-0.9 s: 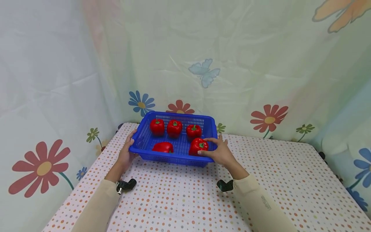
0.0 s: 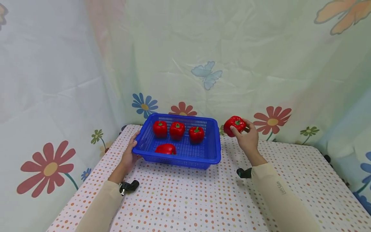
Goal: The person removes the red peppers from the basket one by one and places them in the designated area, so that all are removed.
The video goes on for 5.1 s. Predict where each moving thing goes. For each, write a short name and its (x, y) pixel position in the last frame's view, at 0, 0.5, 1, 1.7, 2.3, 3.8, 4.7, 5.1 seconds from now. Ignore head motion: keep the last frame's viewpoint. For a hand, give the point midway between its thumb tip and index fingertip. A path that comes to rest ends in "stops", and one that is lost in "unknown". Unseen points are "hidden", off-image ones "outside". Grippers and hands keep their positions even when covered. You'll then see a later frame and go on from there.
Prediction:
red bell pepper: (234, 126) (229, 136) stops
red bell pepper: (197, 135) (197, 135) (197, 135) (197, 135) (195, 135) (212, 115) (250, 140) (250, 139)
right hand: (245, 123) (240, 132) (238, 124) (208, 124) (204, 131) (224, 112) (261, 137) (256, 127)

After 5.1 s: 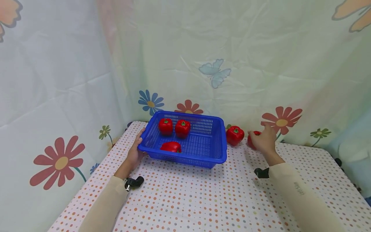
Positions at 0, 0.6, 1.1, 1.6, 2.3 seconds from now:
red bell pepper: (183, 129) (183, 129) (182, 129) (182, 129) (189, 117)
right hand: (264, 127) (201, 114) (193, 121) (192, 125) (199, 114)

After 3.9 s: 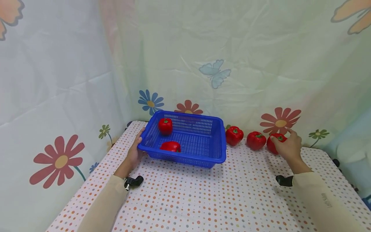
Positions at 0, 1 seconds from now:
right hand: (288, 133) (185, 110)

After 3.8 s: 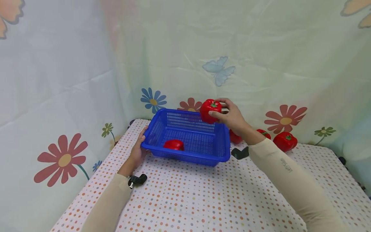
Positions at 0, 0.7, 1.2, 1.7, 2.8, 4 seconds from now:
red bell pepper: (174, 145) (174, 145) (174, 145) (174, 145) (163, 141) (164, 137)

